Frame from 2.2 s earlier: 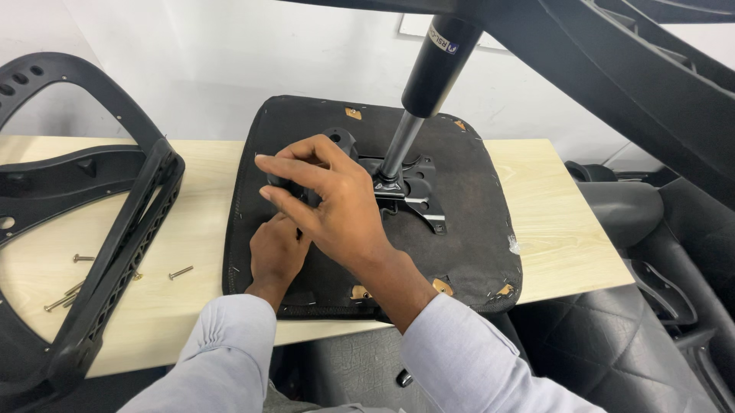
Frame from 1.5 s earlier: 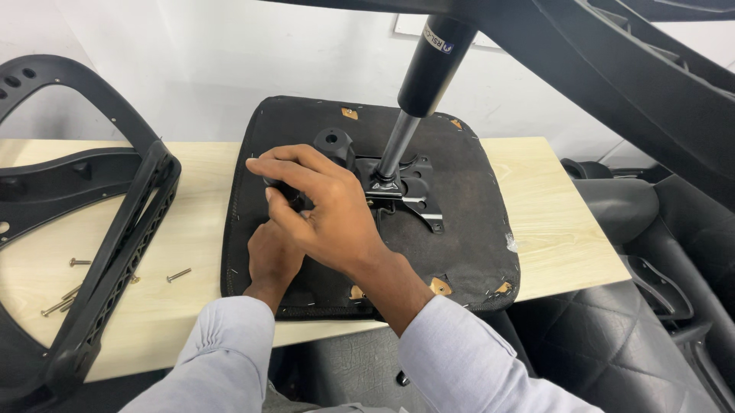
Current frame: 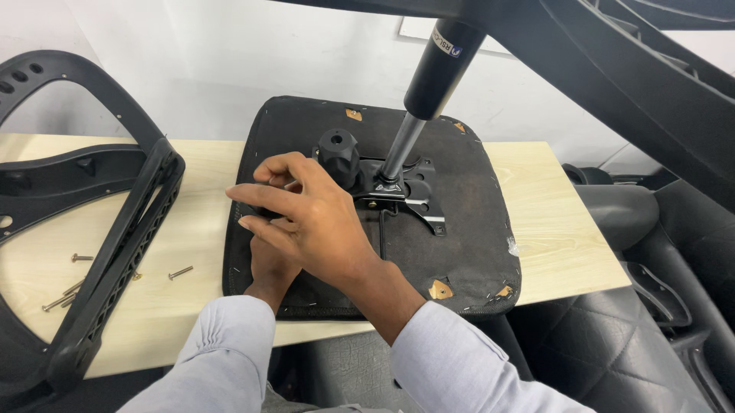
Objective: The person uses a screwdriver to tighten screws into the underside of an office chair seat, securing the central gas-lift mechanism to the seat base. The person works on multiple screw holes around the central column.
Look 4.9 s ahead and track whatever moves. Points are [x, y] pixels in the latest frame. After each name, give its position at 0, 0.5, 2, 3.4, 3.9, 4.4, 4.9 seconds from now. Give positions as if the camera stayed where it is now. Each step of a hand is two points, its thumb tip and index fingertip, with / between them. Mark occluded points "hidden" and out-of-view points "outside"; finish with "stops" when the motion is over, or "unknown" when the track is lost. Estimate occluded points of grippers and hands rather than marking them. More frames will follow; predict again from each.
black-handled screwdriver: [266, 213] [271, 207] [282, 202] [288, 201] [288, 199] [296, 192] [288, 201]
left hand: [315, 223]/[305, 196] [309, 223]/[303, 210] [304, 226]/[299, 231] [305, 225]/[302, 225] stops
right hand: [248, 225]/[235, 194] [253, 215]/[239, 184] [258, 207]/[245, 177] [264, 206]/[257, 176] [264, 205]/[253, 175] [275, 193]/[262, 159] [259, 211]/[255, 177]

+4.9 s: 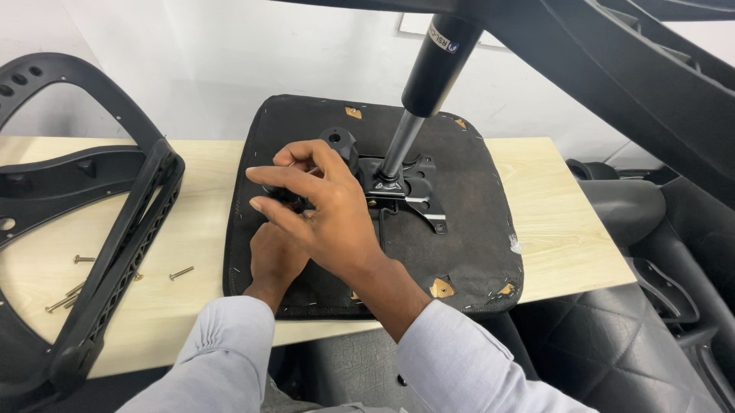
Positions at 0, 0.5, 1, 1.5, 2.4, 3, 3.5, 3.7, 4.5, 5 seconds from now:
black-handled screwdriver: [287, 197] [289, 198] [281, 198] [275, 205] [283, 202] [283, 194] [287, 195] [287, 201] [314, 169] [302, 163]
left hand: [312, 222]/[306, 219] [308, 226]/[303, 229] [310, 220]/[308, 213] [313, 218]/[305, 194] [308, 224]/[304, 220] [310, 224]/[308, 221] [314, 223]/[310, 217] [312, 220]/[306, 211] [322, 222]/[315, 215] [326, 213]/[319, 216]
right hand: [258, 207]/[254, 173] [260, 202]/[254, 172] [261, 209]/[256, 172] [258, 215]/[246, 182] [262, 200]/[248, 170] [271, 196]/[250, 160] [271, 194]/[254, 159] [270, 203]/[257, 172] [299, 173]/[294, 123] [272, 170]/[277, 126]

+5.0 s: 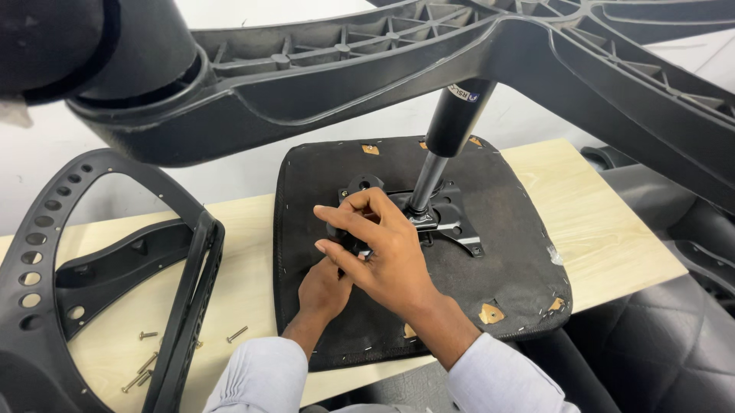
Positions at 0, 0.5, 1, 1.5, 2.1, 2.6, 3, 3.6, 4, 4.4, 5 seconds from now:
black-handled screwdriver: [347, 239] [337, 243] [340, 264] [342, 272] [379, 241] [385, 240] [381, 242] [356, 247] [348, 250] [347, 250] [346, 243]
left hand: [362, 261]/[354, 262] [358, 263]/[354, 252] [365, 266]/[355, 247] [368, 274]/[368, 264] [354, 267]/[355, 261] [354, 266]/[355, 261] [356, 266]/[357, 260] [356, 268]/[355, 260] stops
right hand: [320, 249]/[319, 211] [323, 248]/[316, 208] [316, 263]/[311, 232] [325, 268]/[316, 231] [385, 228]/[392, 196] [389, 227]/[395, 195] [386, 229]/[392, 199] [360, 247]/[352, 213] [339, 255]/[335, 219] [326, 255]/[327, 222] [334, 246]/[329, 218]

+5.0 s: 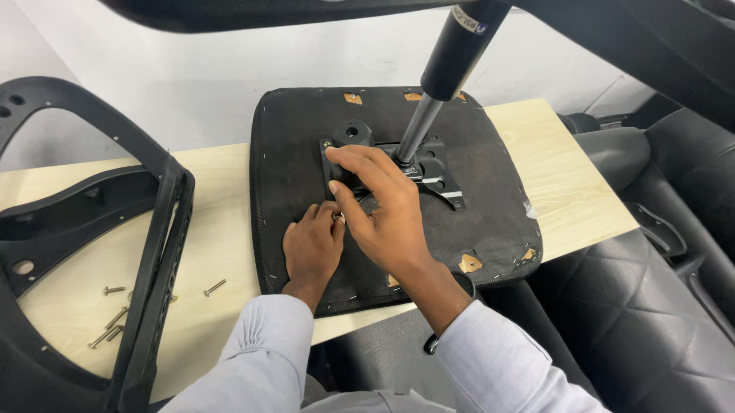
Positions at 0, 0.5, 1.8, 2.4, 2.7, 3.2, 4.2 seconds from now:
black-handled screwdriver: [347, 182] [389, 180] [389, 183] [389, 181] [383, 175] [391, 175] [391, 183]
right hand: [333, 185]/[329, 153] [404, 163]/[412, 133] [410, 168]/[417, 140] [414, 156]/[419, 128] [395, 152]/[403, 124] [413, 148]/[426, 122] [412, 160]/[426, 130]

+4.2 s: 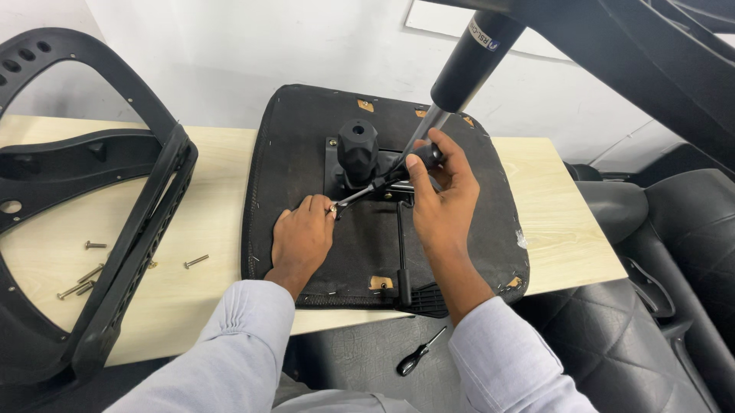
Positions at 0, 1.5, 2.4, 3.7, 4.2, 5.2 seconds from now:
black-handled screwdriver: [388, 178] [387, 175] [374, 158] [369, 160] [365, 165] [363, 163]
right hand: [411, 158]/[429, 132] [407, 158]/[424, 128] [386, 137]/[397, 98] [375, 146]/[392, 95] [364, 153]/[368, 106] [367, 154]/[377, 110]

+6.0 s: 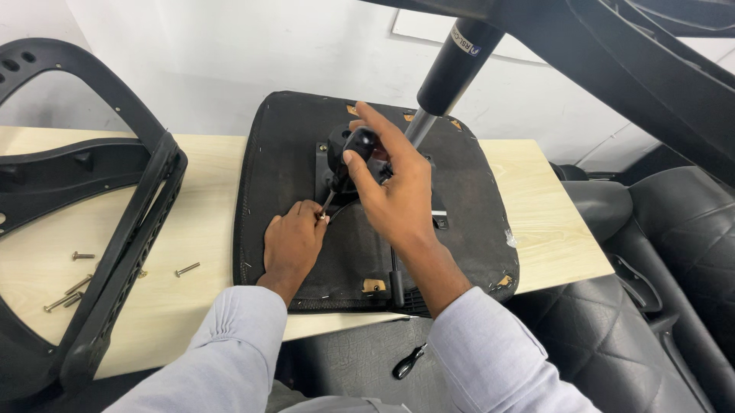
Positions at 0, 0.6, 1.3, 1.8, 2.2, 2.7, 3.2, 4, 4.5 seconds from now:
black-handled screwdriver: [348, 168] [326, 174] [309, 191] [304, 192] [344, 178] [343, 197] [329, 205] [319, 217] [327, 217]
metal screw: [323, 217] [322, 217] hidden hidden [314, 215] [284, 223] [229, 229] [206, 252] [204, 249]
left hand: [326, 217]/[317, 215] [326, 218]/[317, 216] [322, 217]/[315, 221] [324, 216]/[318, 222] [323, 215]/[316, 217] [304, 220]/[303, 220] [235, 235]/[228, 223] [217, 253]/[211, 255] [214, 252]/[204, 247]
right hand: [349, 157]/[361, 107] [314, 183]/[308, 134] [296, 207]/[282, 161] [296, 207]/[274, 166] [346, 181]/[348, 136] [376, 179]/[384, 154] [373, 190]/[380, 170] [366, 203]/[374, 185] [374, 202]/[382, 189]

